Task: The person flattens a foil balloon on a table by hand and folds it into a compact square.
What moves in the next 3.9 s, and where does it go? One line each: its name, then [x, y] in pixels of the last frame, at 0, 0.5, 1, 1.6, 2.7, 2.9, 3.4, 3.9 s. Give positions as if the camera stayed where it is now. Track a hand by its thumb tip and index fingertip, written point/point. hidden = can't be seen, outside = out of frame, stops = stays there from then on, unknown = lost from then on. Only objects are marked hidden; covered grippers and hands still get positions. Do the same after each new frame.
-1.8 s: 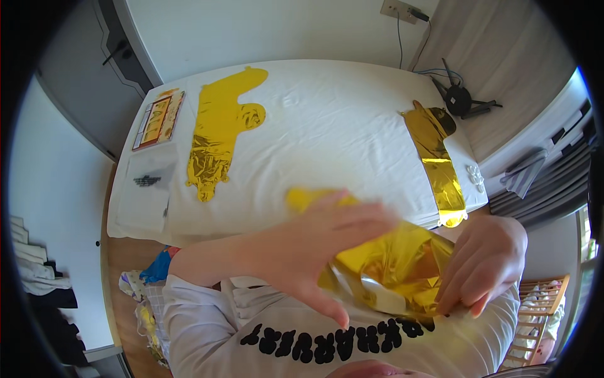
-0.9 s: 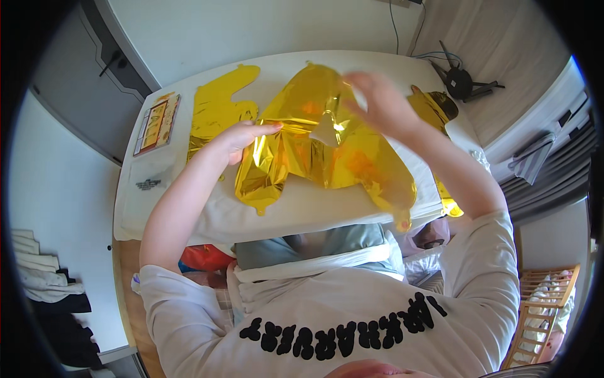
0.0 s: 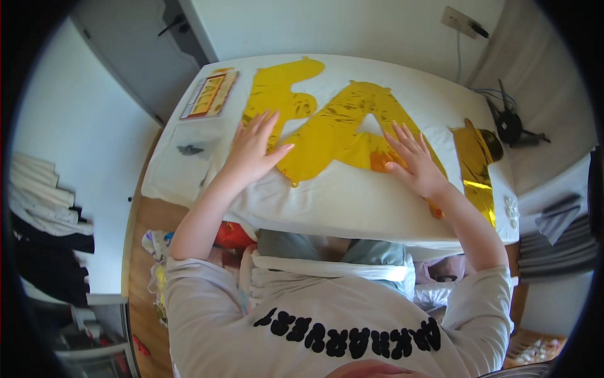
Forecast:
gold foil letter A balloon: [354, 140] [354, 131] [355, 131] [376, 131] [354, 146] [356, 141] stops
gold foil letter F balloon: [274, 102] [274, 102] [250, 128] [302, 195] [368, 144] [368, 139] [365, 137] [363, 136]
left hand: [289, 147]/[274, 112] [245, 222]/[248, 204] [210, 174]/[208, 169] [355, 275]/[366, 276] [339, 136]/[337, 109] [338, 141]/[330, 116] [333, 142]/[326, 116] [331, 143]/[323, 112]
right hand: [389, 165]/[388, 134] [351, 171]/[345, 148] [352, 170]/[348, 152] [318, 169]/[316, 150] [372, 165]/[374, 140] [371, 160]/[373, 135] [354, 181]/[356, 150] [355, 178]/[358, 148]

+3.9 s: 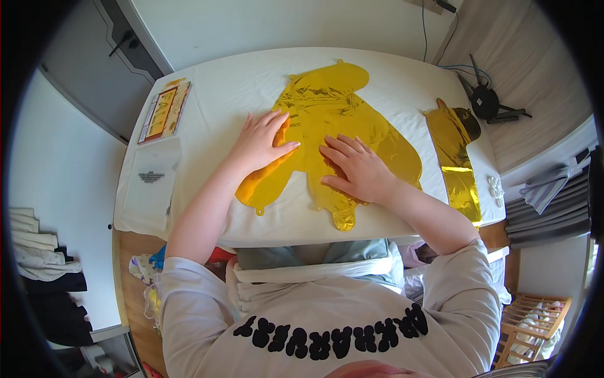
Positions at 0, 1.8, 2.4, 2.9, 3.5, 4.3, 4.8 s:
gold foil letter A balloon: [323, 140] [322, 127] stops
gold foil letter L balloon: [455, 156] [454, 162] [457, 163] [455, 161] [451, 155] [462, 86] [495, 98]
left hand: [295, 145]/[283, 113] [448, 212]/[456, 206] [458, 212]/[462, 208] [457, 216]/[458, 212] [444, 228]/[457, 208] [434, 230]/[453, 208] [445, 247]/[459, 208]
right hand: [324, 181]/[324, 147] [465, 223]/[467, 211] [468, 211]/[469, 209] [475, 199]/[481, 183] [480, 178]/[478, 174] [503, 51]/[503, 50] unknown

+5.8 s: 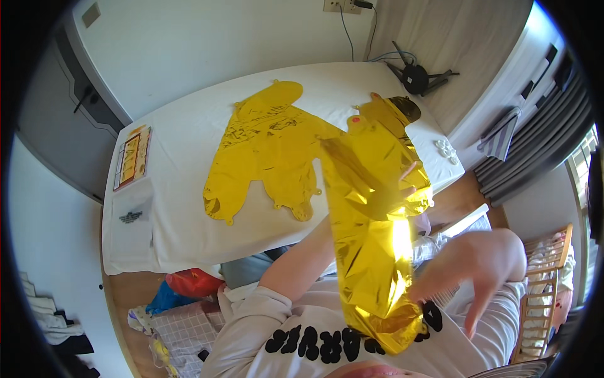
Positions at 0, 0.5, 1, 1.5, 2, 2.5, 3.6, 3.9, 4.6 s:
gold foil letter A balloon: [269, 146] [269, 146] [269, 146] [269, 146] [279, 154] [281, 160] [282, 165] stops
gold foil letter L balloon: [370, 217] [348, 196] [284, 141] [290, 145] stops
left hand: [347, 153]/[394, 151] [319, 167]/[349, 153] [236, 153]/[280, 143] [250, 154]/[244, 131] [260, 144]/[248, 115] [266, 152]/[255, 123] stops
right hand: [459, 325]/[420, 301] [377, 115]/[362, 125] [304, 70]/[300, 70] [296, 82]/[298, 84] [306, 114]/[305, 98] [322, 143]/[319, 135] stops

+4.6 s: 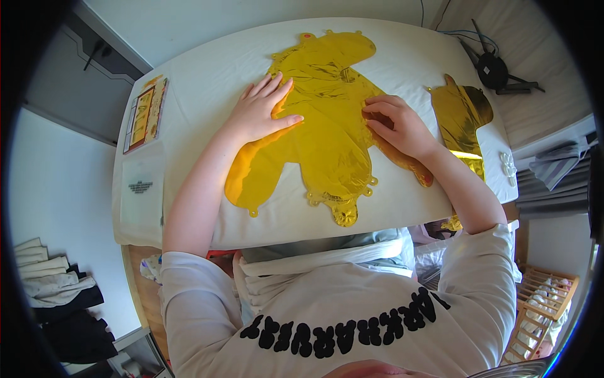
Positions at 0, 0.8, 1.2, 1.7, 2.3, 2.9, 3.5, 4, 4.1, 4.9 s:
gold foil letter A balloon: [317, 130] [313, 124] [290, 124] [274, 129] [277, 129] [288, 129] [267, 131] [289, 127] [270, 130] [269, 130]
gold foil letter L balloon: [330, 123] [340, 117] [338, 117] [337, 119] [339, 117] [342, 117] [336, 119] [341, 118] [339, 118] [337, 118]
left hand: [297, 119]/[289, 80] [302, 122]/[292, 81] [305, 123]/[292, 81] [309, 122]/[294, 80] unknown
right hand: [374, 123]/[368, 111] [364, 33]/[367, 38] [347, 32]/[359, 23] [307, 24]/[307, 24] [323, 48]/[318, 40] [316, 50]/[315, 39] [314, 48]/[317, 35] [317, 50]/[317, 41] [317, 51]/[317, 41] [311, 52]/[313, 35]

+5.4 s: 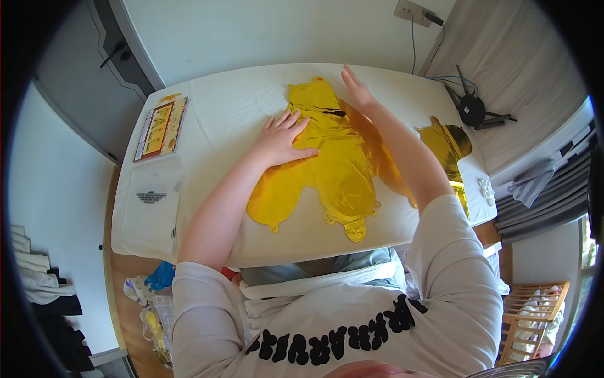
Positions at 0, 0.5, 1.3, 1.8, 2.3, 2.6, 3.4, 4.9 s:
gold foil letter A balloon: [326, 156] [326, 157] [319, 163] [317, 163] [317, 165] [316, 163] [313, 165] [307, 157]
gold foil letter L balloon: [340, 154] [338, 155] [334, 156] [331, 156] [333, 157] [332, 157] [329, 160] [326, 158]
right hand: [336, 79]/[340, 68] [394, 160]/[401, 138] [357, 148]/[347, 137] [346, 140]/[341, 129] [330, 125]/[332, 107] [327, 127]/[331, 109] [321, 131]/[329, 104] [314, 128]/[323, 101]

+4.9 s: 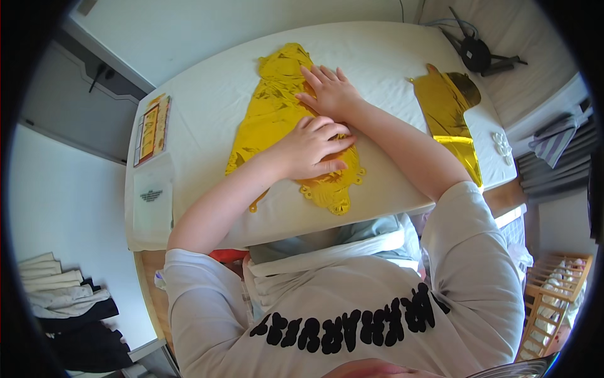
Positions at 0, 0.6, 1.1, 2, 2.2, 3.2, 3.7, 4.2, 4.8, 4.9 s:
left hand: [342, 163]/[352, 140] [313, 149]/[322, 125] [319, 160]/[328, 139] [317, 153]/[322, 135] [290, 168]/[288, 150] [311, 171]/[319, 154] [307, 169]/[303, 144] [310, 175]/[300, 131] [312, 176]/[301, 123] [315, 176]/[303, 121]
right hand: [297, 96]/[303, 66] [301, 97]/[309, 63] [303, 82]/[312, 51] [297, 81]/[305, 53] [295, 81]/[305, 53] [293, 81]/[304, 54] [292, 80]/[304, 53] [294, 80]/[305, 53] [299, 71]/[310, 51] [305, 72]/[312, 58]

